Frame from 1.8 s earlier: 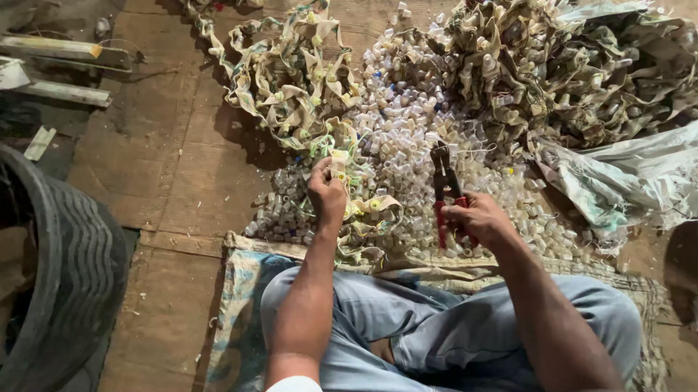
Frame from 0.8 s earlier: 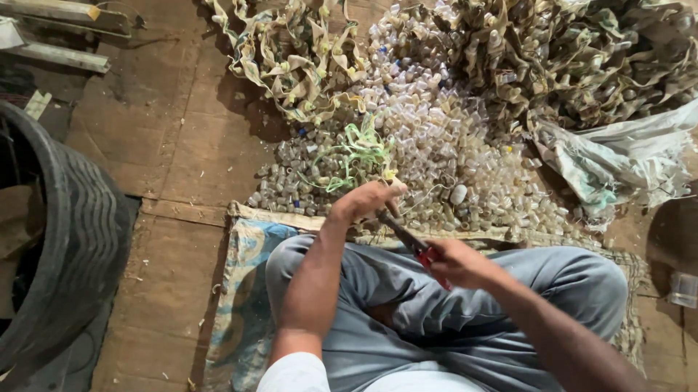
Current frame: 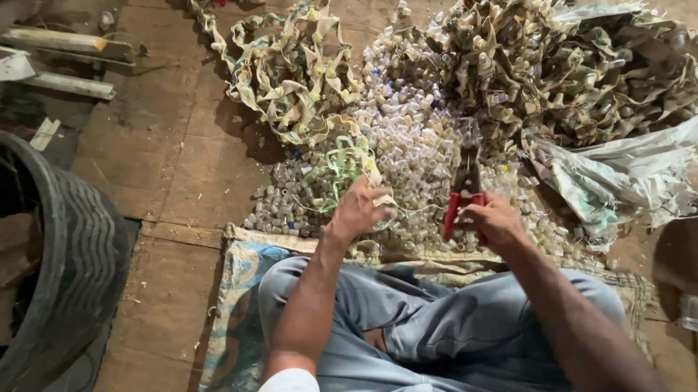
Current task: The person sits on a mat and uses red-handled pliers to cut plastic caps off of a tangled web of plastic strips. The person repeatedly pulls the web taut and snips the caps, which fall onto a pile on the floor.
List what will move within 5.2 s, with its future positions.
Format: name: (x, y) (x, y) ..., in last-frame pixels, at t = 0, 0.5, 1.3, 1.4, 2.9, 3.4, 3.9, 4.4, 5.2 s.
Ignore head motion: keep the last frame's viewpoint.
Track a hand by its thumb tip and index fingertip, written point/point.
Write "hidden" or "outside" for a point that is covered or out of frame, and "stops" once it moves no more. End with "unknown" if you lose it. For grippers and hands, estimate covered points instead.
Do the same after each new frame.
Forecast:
red-handled pliers: (468, 187) (417, 164) (425, 163) (427, 162) (406, 199) (406, 203) (409, 204) (405, 195) (415, 198)
left hand: (394, 214)/(386, 192) (400, 224)/(385, 221) (391, 192)/(377, 191) (390, 190)/(379, 187) (371, 173)/(361, 168) (372, 181)/(368, 179) (379, 183)/(372, 187) (377, 176)/(367, 173) (360, 178)/(364, 175)
right hand: (461, 208)/(454, 198) (399, 191)/(413, 159) (408, 180)/(419, 170) (410, 178)/(420, 168) (412, 222)/(405, 216) (409, 225)/(404, 217) (403, 216)/(408, 220) (396, 208)/(410, 218) (410, 208)/(408, 212)

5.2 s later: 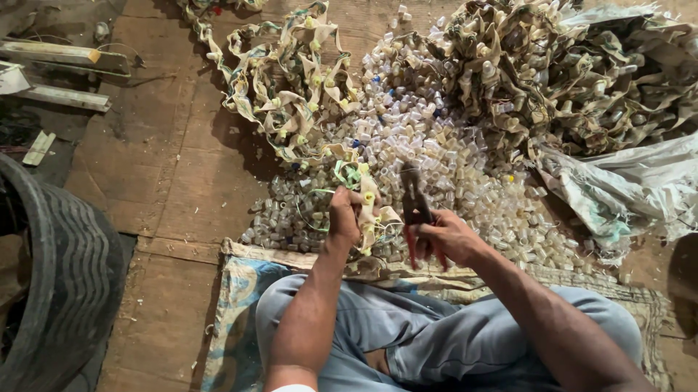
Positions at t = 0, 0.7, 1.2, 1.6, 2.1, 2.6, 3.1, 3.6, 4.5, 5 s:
red-handled pliers: (418, 215) (436, 197) (441, 186) (443, 193) (437, 193) (436, 201) (408, 228) (408, 220) (425, 221) (445, 176)
left hand: (359, 195)/(364, 192) (403, 227)/(400, 225) (397, 204)/(397, 202) (365, 203)/(364, 181) (361, 202)/(360, 187) (363, 194)/(360, 182) (369, 194)/(371, 179) (374, 197)/(376, 185) (355, 186)/(367, 191) (384, 213)/(385, 206)
right hand: (412, 226)/(410, 229) (420, 204)/(424, 194) (421, 203)/(428, 193) (432, 200)/(434, 197) (432, 202)/(427, 204) (427, 221)/(417, 211) (409, 251)/(403, 245) (400, 233)/(414, 248) (416, 226)/(418, 239) (422, 192)/(427, 183)

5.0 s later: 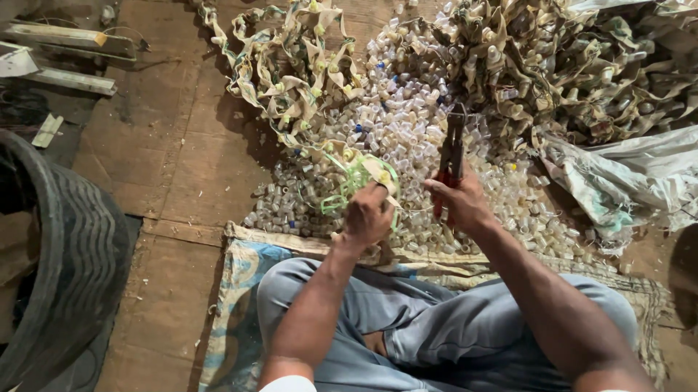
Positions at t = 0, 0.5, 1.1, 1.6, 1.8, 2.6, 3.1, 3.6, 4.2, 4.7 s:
red-handled pliers: (450, 166) (427, 157) (436, 171) (430, 197) (425, 201) (410, 204) (410, 208) (416, 222) (426, 203) (437, 198)
left hand: (389, 203)/(390, 195) (402, 215)/(398, 208) (396, 194)/(390, 189) (380, 185)/(371, 181) (380, 179)/(373, 174) (384, 181)/(375, 181) (379, 189)/(379, 187) (381, 192)/(382, 183) (371, 190)/(372, 178) (372, 188)/(374, 181)
right hand: (427, 182)/(432, 173) (414, 186)/(419, 172) (418, 183)/(426, 173) (423, 206)/(424, 202) (421, 218)/(419, 207) (416, 227)/(414, 203) (419, 230)/(415, 208) (414, 233)/(414, 229) (419, 210)/(427, 221) (431, 209)/(433, 215)

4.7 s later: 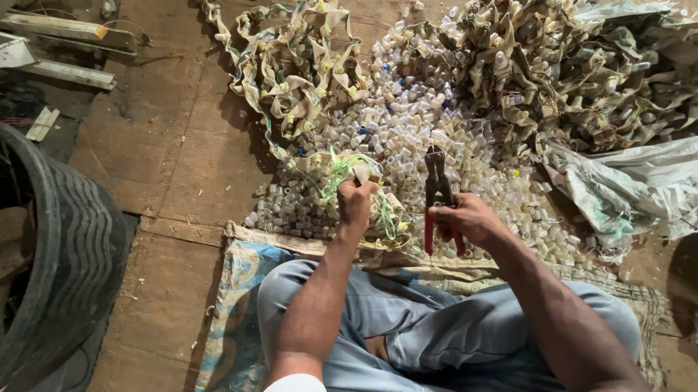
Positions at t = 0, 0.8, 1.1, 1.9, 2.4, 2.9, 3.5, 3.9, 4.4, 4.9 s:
red-handled pliers: (438, 198) (435, 175) (448, 176) (436, 196) (423, 214) (415, 220) (413, 212) (413, 211) (428, 206) (433, 204)
beige strip piece with green strands: (362, 194) (382, 212) (394, 212) (385, 203) stops
left hand: (373, 186)/(376, 179) (408, 210)/(392, 227) (400, 198)/(395, 200) (372, 189)/(373, 188) (374, 183)/(367, 184) (375, 186)/(378, 177) (372, 186)/(380, 185) (379, 185)/(380, 193) (373, 184)/(379, 184) (370, 192)/(374, 183)
right hand: (433, 209)/(433, 214) (417, 190)/(425, 180) (428, 192)/(435, 185) (426, 200)/(427, 191) (418, 224)/(418, 222) (416, 233)/(413, 230) (421, 232)/(409, 209) (419, 231)/(411, 204) (418, 210)/(428, 224) (426, 215)/(427, 222)

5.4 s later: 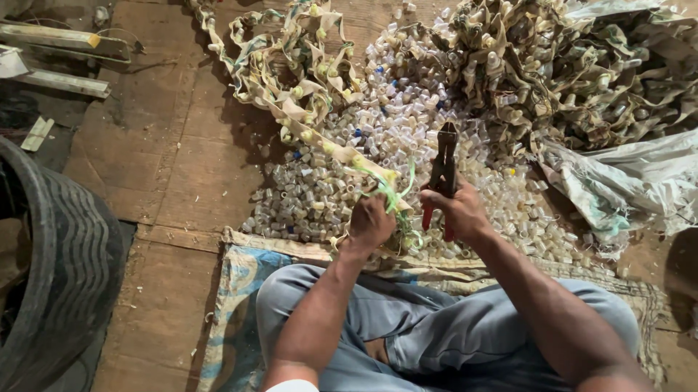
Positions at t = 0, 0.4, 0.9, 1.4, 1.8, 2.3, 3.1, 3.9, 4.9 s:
red-handled pliers: (443, 177) (440, 175) (438, 178) (436, 216) (425, 189) (404, 209) (406, 212) (404, 206) (426, 166)
beige strip piece with green strands: (390, 216) (392, 223) (397, 221) (390, 216) (387, 209) (379, 205) (379, 214) (380, 213) (391, 231)
left hand: (391, 208)/(383, 200) (408, 212)/(403, 213) (398, 194)/(382, 210) (376, 183)/(372, 198) (373, 180)/(367, 186) (362, 184)/(361, 172) (370, 184)/(367, 181) (362, 186)/(362, 183) (370, 203)/(368, 206)
right hand: (422, 194)/(427, 181) (420, 192)/(426, 166) (420, 188)/(423, 168) (429, 208)/(432, 212) (421, 211)/(417, 204) (418, 238)/(408, 214) (417, 238)/(407, 210) (404, 225)/(412, 236) (420, 197)/(419, 176)

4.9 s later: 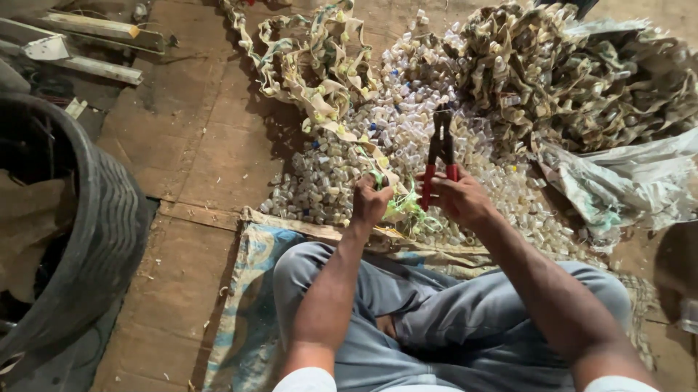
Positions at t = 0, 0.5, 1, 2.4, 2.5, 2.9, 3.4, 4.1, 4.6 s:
red-handled pliers: (441, 156) (421, 148) (485, 128) (430, 158) (432, 154) (445, 149) (459, 166) (433, 192) (418, 208)
long tangled beige strip with caps: (318, 82) (322, 87) (315, 82) (333, 91) (327, 89) (327, 84) (326, 90) stops
beige strip piece with green strands: (406, 212) (406, 221) (281, 214) stops
left hand: (387, 188)/(385, 192) (382, 198)/(379, 202) (394, 212)/(364, 172) (408, 187)/(410, 188) (411, 188)/(409, 185) (415, 183)/(409, 179) (403, 171)/(395, 174) (398, 167)/(392, 162) (379, 165)/(379, 160)
right hand: (434, 183)/(433, 166) (404, 172)/(417, 155) (462, 153)/(479, 130) (419, 185)/(426, 166) (419, 181)/(429, 164) (430, 173)/(439, 155) (455, 189)/(458, 168) (431, 214)/(429, 201) (425, 229)/(425, 223)

